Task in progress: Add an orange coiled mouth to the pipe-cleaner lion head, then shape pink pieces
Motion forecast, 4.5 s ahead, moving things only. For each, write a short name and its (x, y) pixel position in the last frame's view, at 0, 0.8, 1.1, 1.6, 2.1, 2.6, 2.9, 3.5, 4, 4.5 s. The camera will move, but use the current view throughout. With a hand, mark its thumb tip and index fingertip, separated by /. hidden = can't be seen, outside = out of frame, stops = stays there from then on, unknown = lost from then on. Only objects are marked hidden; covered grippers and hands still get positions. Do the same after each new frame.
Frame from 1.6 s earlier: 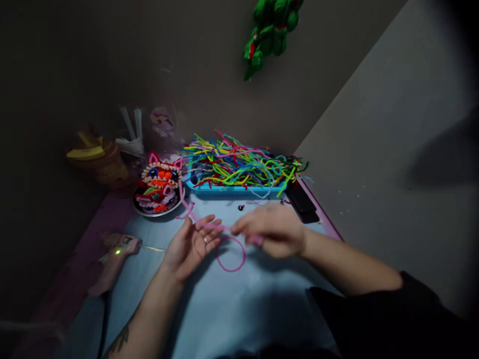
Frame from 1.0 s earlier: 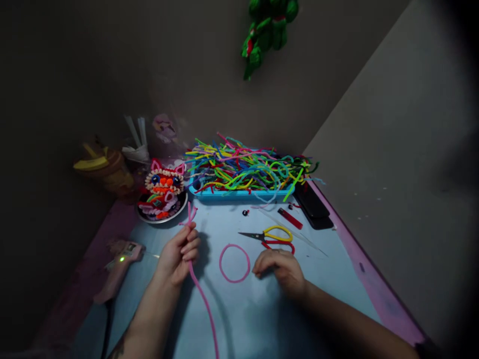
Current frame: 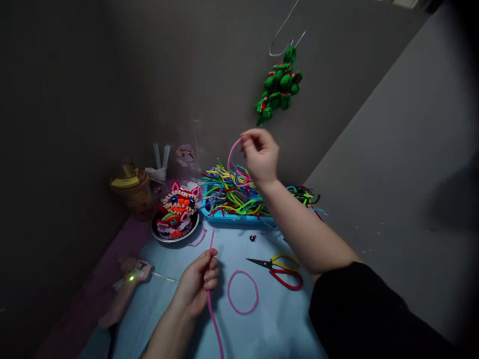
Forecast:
pink pipe cleaner: (210, 297) (224, 315) (224, 316) (224, 320) (222, 325) (222, 325) (220, 325) (220, 326) (223, 328) (223, 330)
pink pipe cleaner: (231, 153) (226, 308) (223, 308) (225, 317) (223, 323) (223, 322) (221, 322) (221, 324) (224, 325) (225, 328)
left hand: (209, 254)/(213, 253) (219, 254)/(222, 253) (224, 253)/(228, 256) (234, 260)/(237, 267) (230, 256)/(234, 263) (226, 255)/(230, 262) (225, 254)/(220, 260) (224, 254)/(220, 260) (227, 254)/(221, 265) (232, 258)/(230, 265)
right hand: (245, 136)/(239, 138) (234, 230)/(235, 235) (234, 232)/(234, 235) (234, 238)/(232, 234) (228, 248)/(220, 243) (226, 253)/(217, 244) (225, 253)/(217, 244) (223, 258)/(214, 248) (223, 254)/(216, 248) (228, 249)/(229, 252)

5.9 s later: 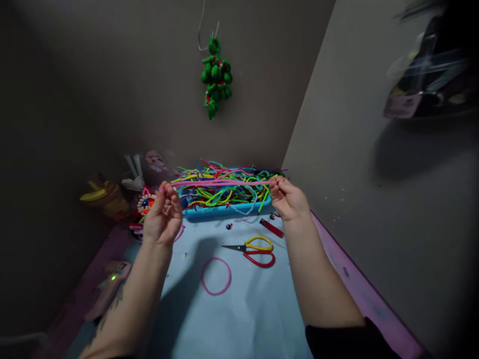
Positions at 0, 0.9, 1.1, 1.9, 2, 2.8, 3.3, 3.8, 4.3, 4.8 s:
pink pipe cleaner: (221, 182) (207, 233) (208, 241) (209, 236) (209, 236) (208, 236) (207, 237) (206, 242) stops
left hand: (161, 190)/(159, 187) (178, 196)/(180, 195) (206, 207)/(207, 206) (215, 216)/(210, 209) (215, 217)/(207, 208) (217, 211)/(220, 223) (217, 210)/(215, 229) (219, 212)/(215, 232) (218, 214)/(221, 231) (215, 211)/(217, 230)
right hand: (272, 177)/(281, 179) (238, 198)/(245, 201) (224, 213)/(225, 217) (218, 214)/(214, 216) (216, 215)/(210, 214) (222, 205)/(215, 202) (218, 211)/(206, 202) (214, 210)/(214, 211) stops

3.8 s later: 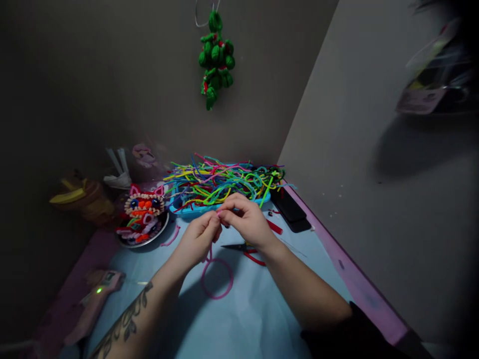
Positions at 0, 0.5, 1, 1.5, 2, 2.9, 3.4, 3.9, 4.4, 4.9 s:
pink pipe cleaner: (210, 248) (209, 252) (209, 249) (205, 256) (206, 252) (229, 204) (238, 210) (231, 211) (240, 204) (239, 202)
left hand: (224, 214)/(219, 236) (222, 216)/(225, 234) (219, 212)/(220, 233) (223, 217)/(221, 238) (221, 214)/(219, 235) (206, 208)/(204, 200) (215, 211)/(208, 196) (226, 218)/(231, 227) (226, 217)/(226, 228) (219, 217)/(217, 210)
right hand: (217, 212)/(216, 213) (217, 215)/(217, 211) (219, 213)/(216, 211) (216, 221)/(217, 215) (217, 215)/(220, 217) (257, 187)/(254, 193) (253, 186)/(251, 194) (242, 193)/(242, 203) (260, 182)/(259, 188) (265, 181)/(264, 189)

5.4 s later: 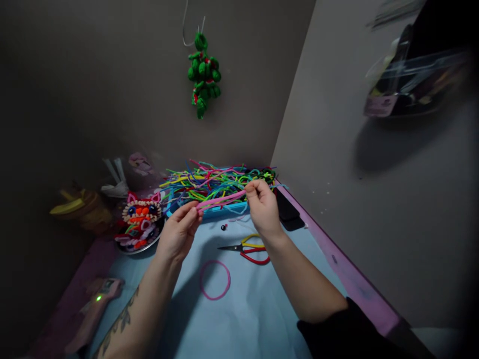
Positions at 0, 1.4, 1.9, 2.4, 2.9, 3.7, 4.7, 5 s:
pink pipe cleaner: (223, 200) (233, 203) (225, 202) (213, 233) (207, 219) (187, 230) (203, 244) (205, 245)
red and yellow scissors: (245, 249) (245, 249) (245, 249) (245, 249) (245, 249) (248, 238) (229, 269) (229, 269)
left hand: (201, 208)/(194, 204) (216, 223)/(206, 224) (206, 220)/(192, 213) (215, 231)/(221, 237) (209, 221)/(212, 232) (187, 232)/(198, 236) (203, 245)/(210, 254) (204, 247)/(212, 256)
right hand: (247, 184)/(245, 190) (256, 179)/(255, 187) (250, 181)/(251, 190) (205, 222)/(212, 224) (248, 238)/(244, 239) (249, 244)/(252, 246) (253, 264)/(222, 297) (252, 261)/(222, 295)

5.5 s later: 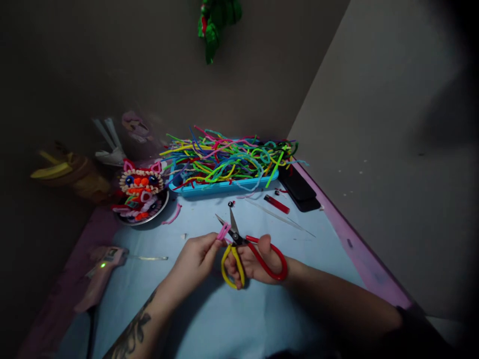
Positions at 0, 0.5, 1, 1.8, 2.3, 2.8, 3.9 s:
pink pipe cleaner: (223, 233) (227, 235) (218, 228) (249, 234) (281, 208) (281, 211) hidden
red and yellow scissors: (241, 244) (244, 247) (251, 232) (258, 217) stops
left hand: (222, 240)/(223, 253) (224, 246)/(224, 260) (219, 234)/(225, 243) (233, 257)/(233, 269) (99, 208)/(108, 203) (115, 210)/(128, 202) (138, 208)/(136, 204)
right hand: (270, 235)/(233, 266) (270, 226)/(246, 271) unknown

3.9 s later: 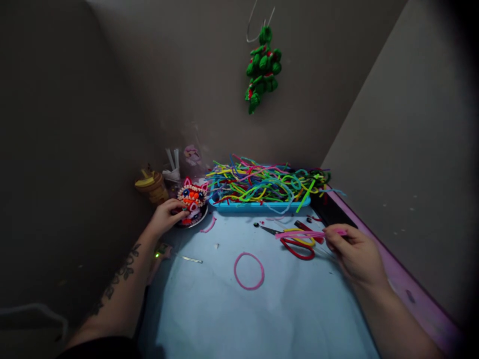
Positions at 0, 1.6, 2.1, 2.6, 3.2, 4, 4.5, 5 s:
pink pipe cleaner: hidden (307, 235) (306, 235) (291, 245) (269, 259) (258, 251) (260, 254) (250, 244)
left hand: (189, 212)/(187, 209) (197, 185)/(197, 186) (191, 181)/(190, 183) (189, 170)/(191, 169) (268, 261)/(268, 281) (259, 256)/(255, 274) (263, 258)/(258, 274) (255, 248)/(257, 269)

